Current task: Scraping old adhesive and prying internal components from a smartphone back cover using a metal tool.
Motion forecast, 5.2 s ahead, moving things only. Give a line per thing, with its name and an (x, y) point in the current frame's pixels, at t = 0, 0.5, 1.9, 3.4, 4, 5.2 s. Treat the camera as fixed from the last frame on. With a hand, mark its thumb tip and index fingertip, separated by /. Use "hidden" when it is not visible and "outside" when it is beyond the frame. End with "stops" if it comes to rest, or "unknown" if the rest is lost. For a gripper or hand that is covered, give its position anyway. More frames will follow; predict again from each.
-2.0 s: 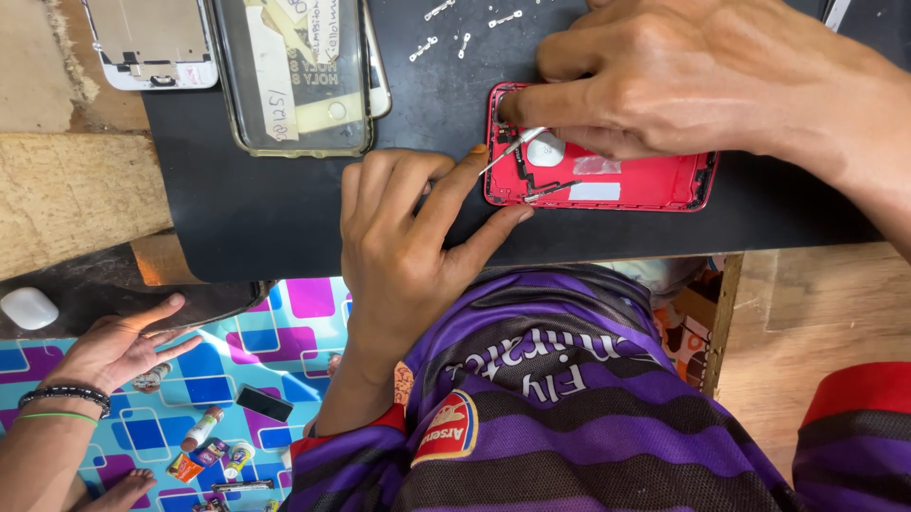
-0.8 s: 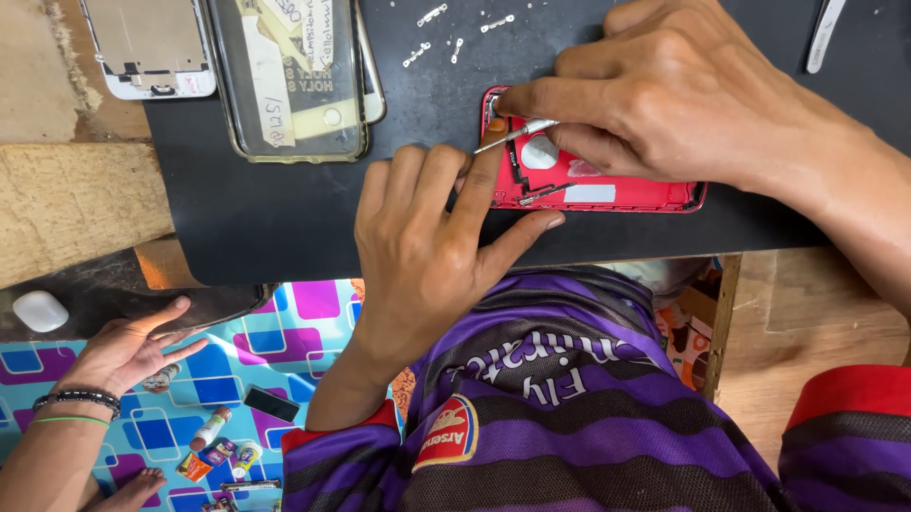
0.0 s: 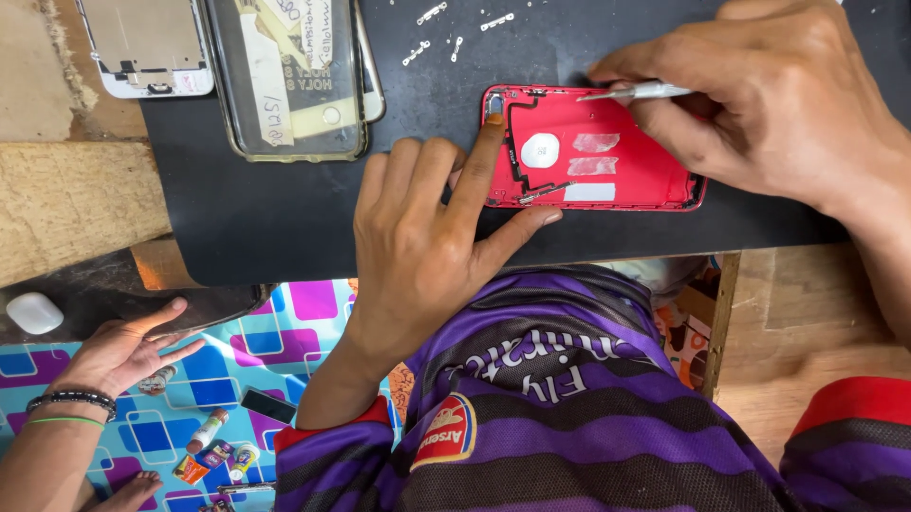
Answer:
red phone back cover: (592, 148) (593, 148) (662, 118) (665, 115) (663, 108) (660, 110)
silver precision screwdriver: (660, 90) (712, 149) (670, 172) (648, 163) stops
left hand: (559, 196)/(497, 123) (553, 205)/(495, 122) (604, 229)/(550, 134) (603, 220)/(558, 120) stops
right hand: (646, 98)/(617, 77) (624, 211)/(712, 158) (665, 179)/(682, 162) (636, 162)/(653, 145) (636, 154)/(654, 144) (636, 161)/(660, 145)

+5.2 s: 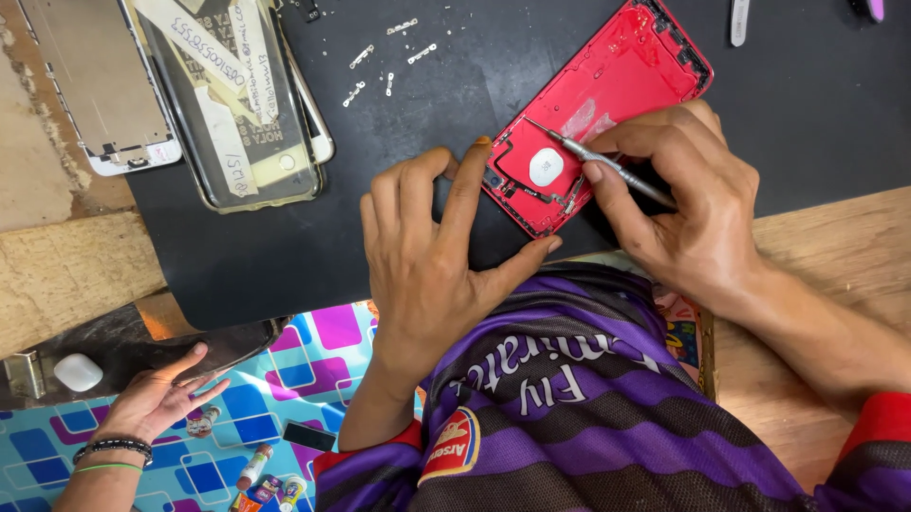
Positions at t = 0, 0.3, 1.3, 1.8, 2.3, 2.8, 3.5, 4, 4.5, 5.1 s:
silver precision screwdriver: (601, 164) (622, 162) (589, 80) (571, 36) (598, 178) (587, 190) (586, 189) (557, 183) (574, 194) (579, 194)
right hand: (590, 167)/(605, 149) (612, 159)/(626, 150) (615, 54)/(560, 9) (643, 56)/(586, 8) (598, 183)/(609, 173) (579, 193)/(592, 184) (579, 192)/(592, 184) (567, 199)/(570, 191) (563, 196)/(575, 187) (566, 197)/(574, 179)

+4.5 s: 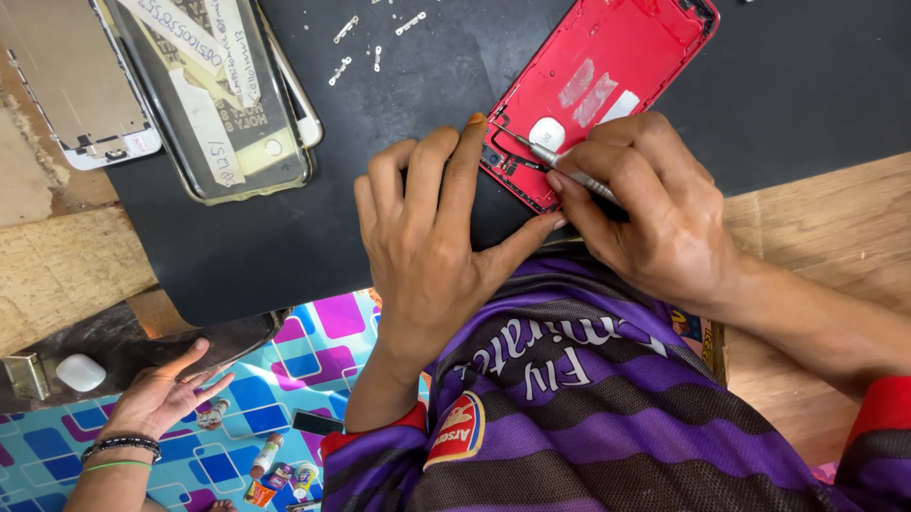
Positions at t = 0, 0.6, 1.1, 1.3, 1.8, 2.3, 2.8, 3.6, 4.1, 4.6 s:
silver precision screwdriver: (569, 171) (574, 169) (576, 168) (574, 168) (574, 165) (583, 169) (626, 49) hidden hidden outside
right hand: (558, 173)/(570, 162) (561, 174)/(568, 154) (566, 173)/(571, 150) (566, 173)/(567, 153) (566, 172)/(571, 145) (573, 178)/(576, 152) (623, 68)/(601, 41) (585, 35)/outside (589, 35)/outside (593, 25)/outside

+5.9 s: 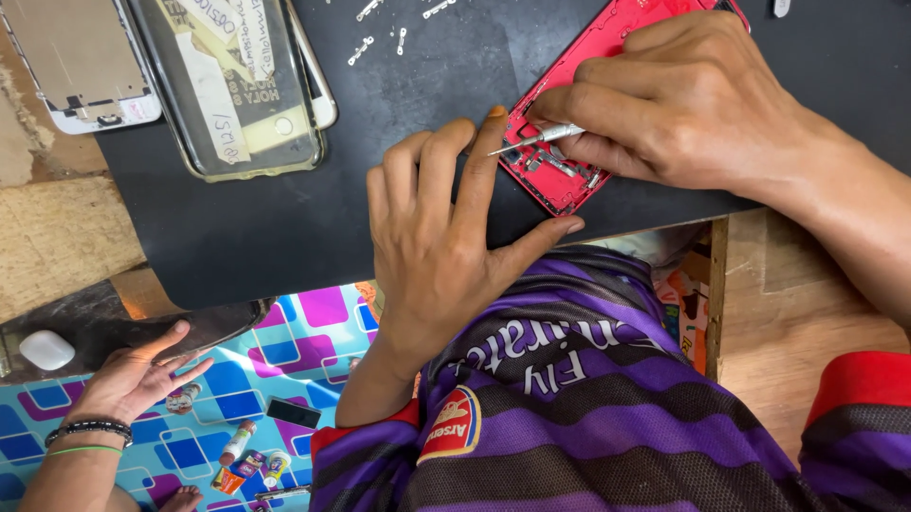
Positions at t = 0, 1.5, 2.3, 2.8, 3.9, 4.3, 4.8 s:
red phone back cover: (616, 88) (613, 89) (614, 83) (610, 96) (600, 162) (544, 167) (553, 170)
silver precision screwdriver: (565, 131) outside (603, 107) (610, 44) (711, 60) (660, 71) (674, 64)
black flex cable: (545, 154) (529, 78) (521, 66) (499, 49) (480, 50) stops
left hand: (583, 211)/(502, 114) (580, 209)/(498, 116) (579, 209)/(501, 116) (570, 203)/(498, 118) (523, 250)/(484, 144) (487, 250)/(433, 131) (485, 240)/(428, 145)
right hand: (558, 141)/(548, 107) (562, 28)/outside (602, 124)/(590, 91) (592, 76)/(584, 47) (675, 84)/(666, 48) (644, 78)/(639, 64) (638, 79)/(631, 64)

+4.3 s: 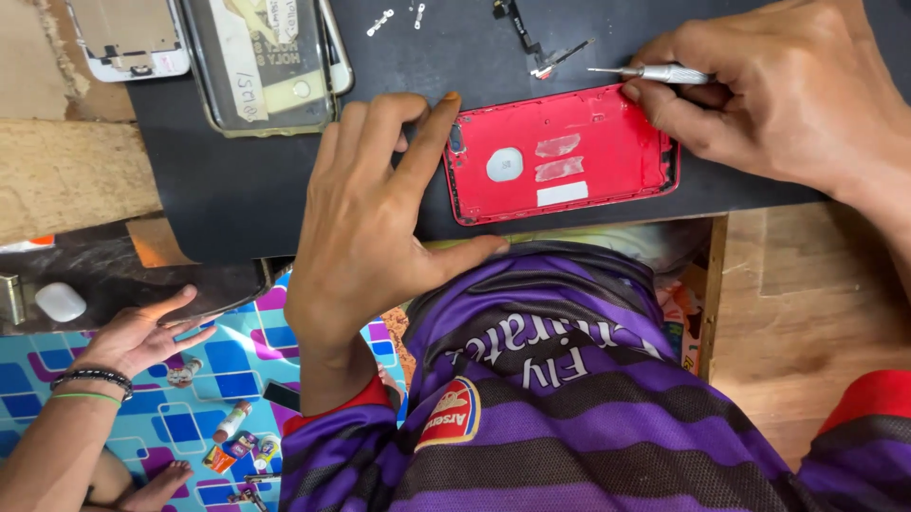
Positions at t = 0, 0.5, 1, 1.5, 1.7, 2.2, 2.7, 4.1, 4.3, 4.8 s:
red phone back cover: (559, 154) (568, 156) (562, 151) (560, 150) (554, 149) (555, 150) (616, 96) (618, 75) (588, 66) (522, 76)
silver precision screwdriver: (673, 74) (687, 67) (803, 2) (746, 58) (730, 51) (689, 61) outside outside (875, 1) (696, 173)
left hand: (498, 229)/(461, 103) (498, 217)/(455, 117) (490, 217)/(443, 117) (492, 218)/(450, 119) (490, 214)/(450, 113) (490, 206)/(449, 110) (487, 127)/(454, 25) (424, 79)/outside (411, 89)/outside (418, 16)/outside
right hand: (658, 80)/(654, 67) (653, 79)/(647, 64) (730, 3)/(713, 7) (690, 112)/(683, 53) (675, 75)/(673, 49) (664, 69)/(669, 53) outside outside (774, 42)/(777, 13) (629, 194)/(622, 135)

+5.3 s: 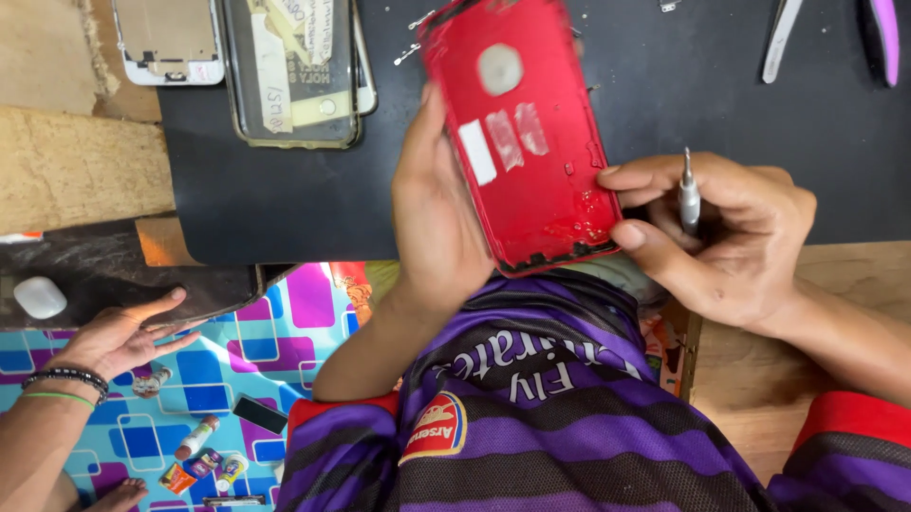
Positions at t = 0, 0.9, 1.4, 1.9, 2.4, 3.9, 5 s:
red phone back cover: (521, 132) (562, 167) (561, 161) (569, 176) stops
silver precision screwdriver: (689, 199) (697, 100) hidden hidden hidden hidden hidden
black flex cable: (532, 68) (532, 68) (532, 68) (532, 68) (532, 68) (672, 143) (495, 171)
left hand: (432, 99)/(504, 60) (510, 223)/(500, 125) (507, 215)/(496, 128) (508, 230)/(497, 138) (507, 233)/(495, 140) (519, 247)/(486, 115) (506, 214)/(495, 203)
right hand: (620, 223)/(622, 181) (660, 110)/(640, 97) outside/(857, 65) outside/(843, 51) (687, 34)/(716, 28) (781, 119)/(771, 128) (563, 135)/(566, 136)

